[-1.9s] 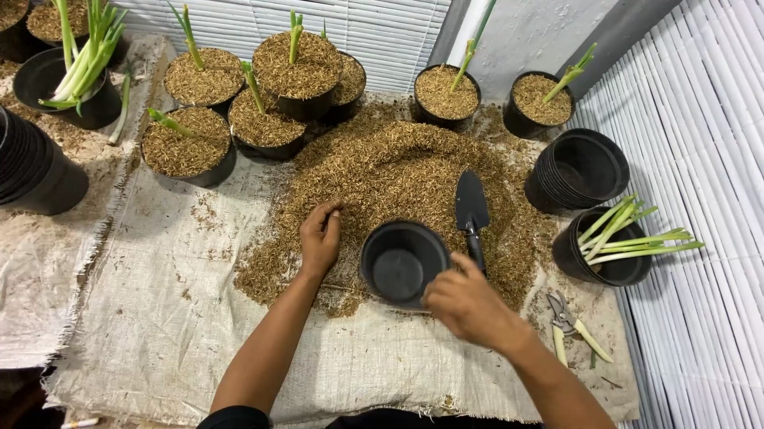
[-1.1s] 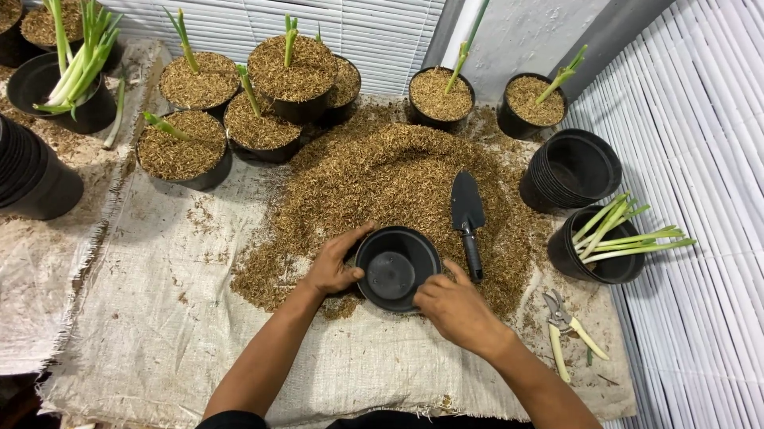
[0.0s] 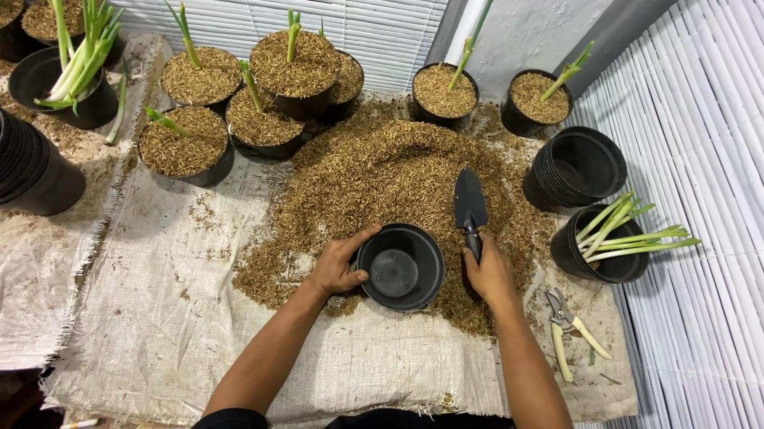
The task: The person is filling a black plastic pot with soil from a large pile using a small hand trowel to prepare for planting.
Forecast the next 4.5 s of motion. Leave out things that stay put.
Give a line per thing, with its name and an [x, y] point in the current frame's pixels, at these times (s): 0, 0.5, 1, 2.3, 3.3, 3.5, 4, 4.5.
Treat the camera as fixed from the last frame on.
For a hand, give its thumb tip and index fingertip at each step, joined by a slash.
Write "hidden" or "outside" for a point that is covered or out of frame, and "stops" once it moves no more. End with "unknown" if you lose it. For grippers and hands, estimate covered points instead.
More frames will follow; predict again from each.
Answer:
black hand trowel: [470, 216] [466, 223] [492, 307] [456, 256] [461, 267] [447, 273] [454, 270] [495, 259]
left hand: [370, 279]/[378, 232] [368, 278]/[377, 232] [364, 275]/[378, 231] [370, 291]/[381, 230] [373, 287]/[380, 229] [371, 282]/[376, 228] [362, 261]/[380, 231] [372, 284]/[377, 227]
right hand: [464, 256]/[478, 241] [477, 246]/[487, 230] [516, 330]/[509, 309] [468, 278]/[467, 262] [483, 290]/[478, 271] [468, 293]/[463, 277] [472, 294]/[473, 273] [513, 289]/[509, 265]

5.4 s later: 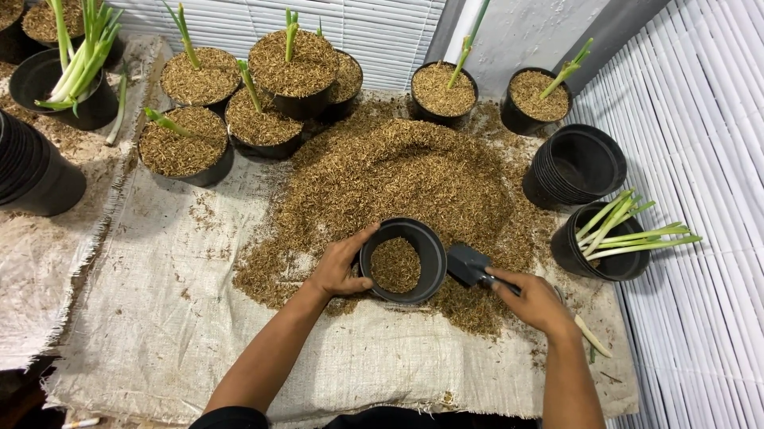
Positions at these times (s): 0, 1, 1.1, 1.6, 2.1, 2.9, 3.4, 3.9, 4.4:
black hand trowel: [477, 272] [484, 249] [478, 251] [456, 262] [464, 231] [427, 244] [437, 238] [435, 244] [429, 238]
right hand: [500, 299]/[493, 283] [507, 273]/[501, 255] [508, 276]/[501, 259] [486, 292]/[477, 254] [467, 245]/[457, 252] [423, 251]/[432, 265] [438, 242]/[444, 262] [434, 248]/[439, 263] [429, 237]/[433, 256]

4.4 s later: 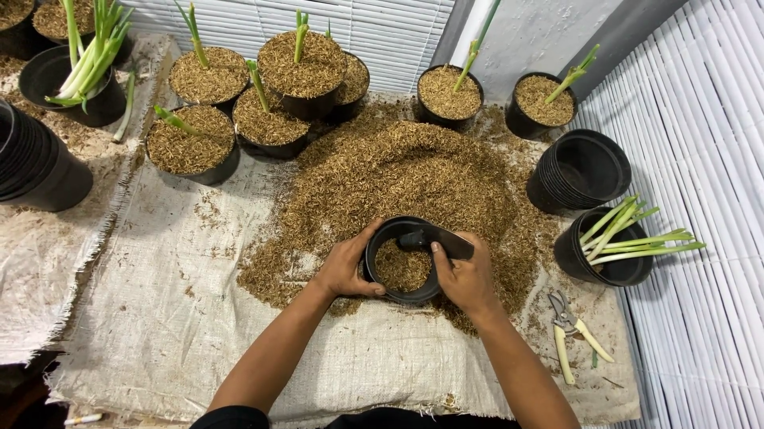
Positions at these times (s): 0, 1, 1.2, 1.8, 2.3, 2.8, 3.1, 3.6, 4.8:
black hand trowel: [434, 240] [417, 248] [417, 250] [438, 244] [441, 240] [430, 252] [440, 245] [436, 241] [413, 249]
right hand: [434, 239]/[438, 258] [417, 253]/[423, 263] [415, 257]/[421, 265] [439, 249]/[457, 275] [443, 245]/[460, 273] [427, 254]/[438, 272] [440, 250]/[449, 273] [439, 244]/[442, 247] [412, 254]/[414, 268]

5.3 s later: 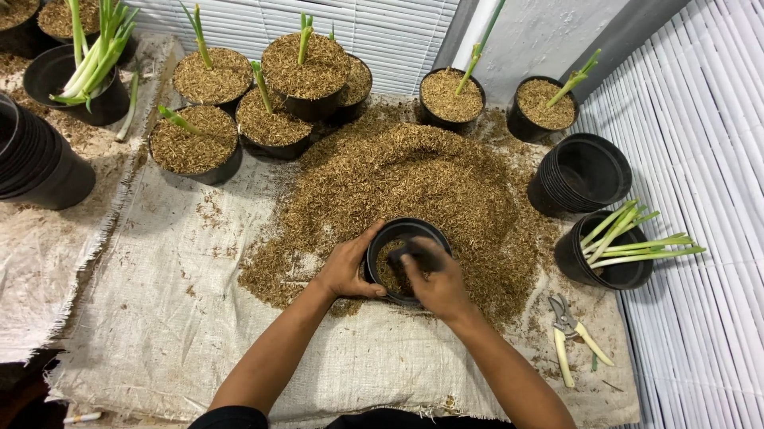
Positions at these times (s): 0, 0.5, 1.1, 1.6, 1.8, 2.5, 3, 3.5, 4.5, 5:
black hand trowel: [417, 254] [470, 213] [493, 288] [473, 272] [467, 263] [474, 275] [459, 260] [464, 258] [455, 268] [463, 253]
left hand: [388, 294]/[384, 224] [387, 295]/[383, 225] [386, 296]/[383, 225] [387, 295]/[383, 224] [388, 295]/[383, 225] [387, 294]/[382, 225] [388, 294]/[382, 224] [388, 294]/[382, 225] [395, 285]/[388, 226] [391, 277]/[388, 225]
right hand: [401, 255]/[402, 248] [477, 242]/[478, 217] [518, 308]/[515, 294] [491, 296]/[487, 281] [484, 291]/[482, 274] [493, 304]/[487, 284] [449, 276]/[454, 256] [483, 281]/[483, 262] [481, 284]/[476, 261] [491, 283]/[486, 252]

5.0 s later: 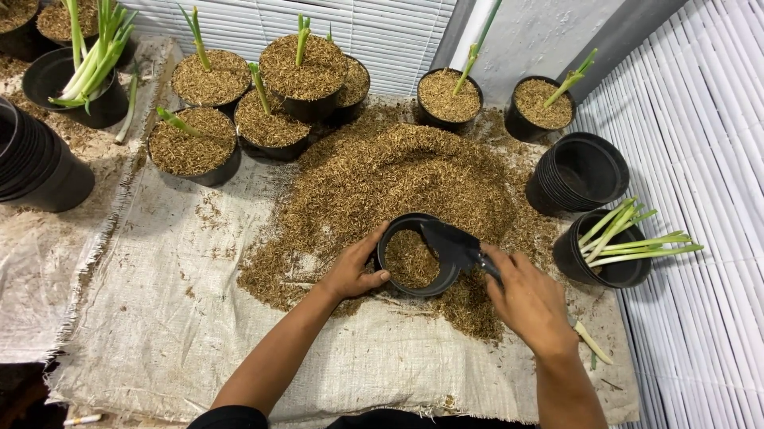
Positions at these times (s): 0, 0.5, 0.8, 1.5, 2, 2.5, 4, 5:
black hand trowel: [462, 251] [480, 233] [455, 234] [443, 241] [449, 239] [455, 239] [429, 235] [434, 237]
right hand: [490, 281]/[485, 251] [467, 247]/[469, 259] [438, 238]/[434, 245] [436, 249]/[449, 285] [446, 244]/[466, 277] [454, 240]/[469, 273] [419, 237]/[425, 252] [428, 246]/[446, 280]

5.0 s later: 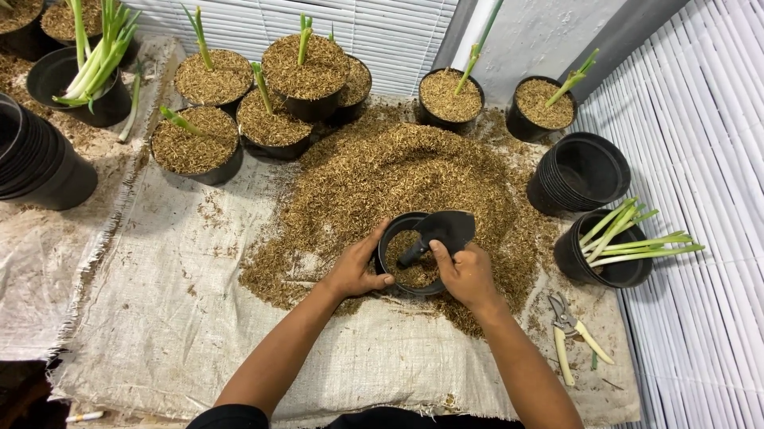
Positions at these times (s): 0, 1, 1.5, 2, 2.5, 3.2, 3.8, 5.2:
black hand trowel: [434, 237] [449, 238] [458, 237] [453, 236] [443, 236] [443, 236] [443, 231] [430, 238]
right hand: [428, 246]/[446, 280] [448, 247]/[466, 278] [457, 242]/[473, 277] [455, 241]/[470, 275] [434, 245]/[451, 280] [439, 244]/[449, 274] [439, 238]/[448, 267] [426, 247]/[436, 281]

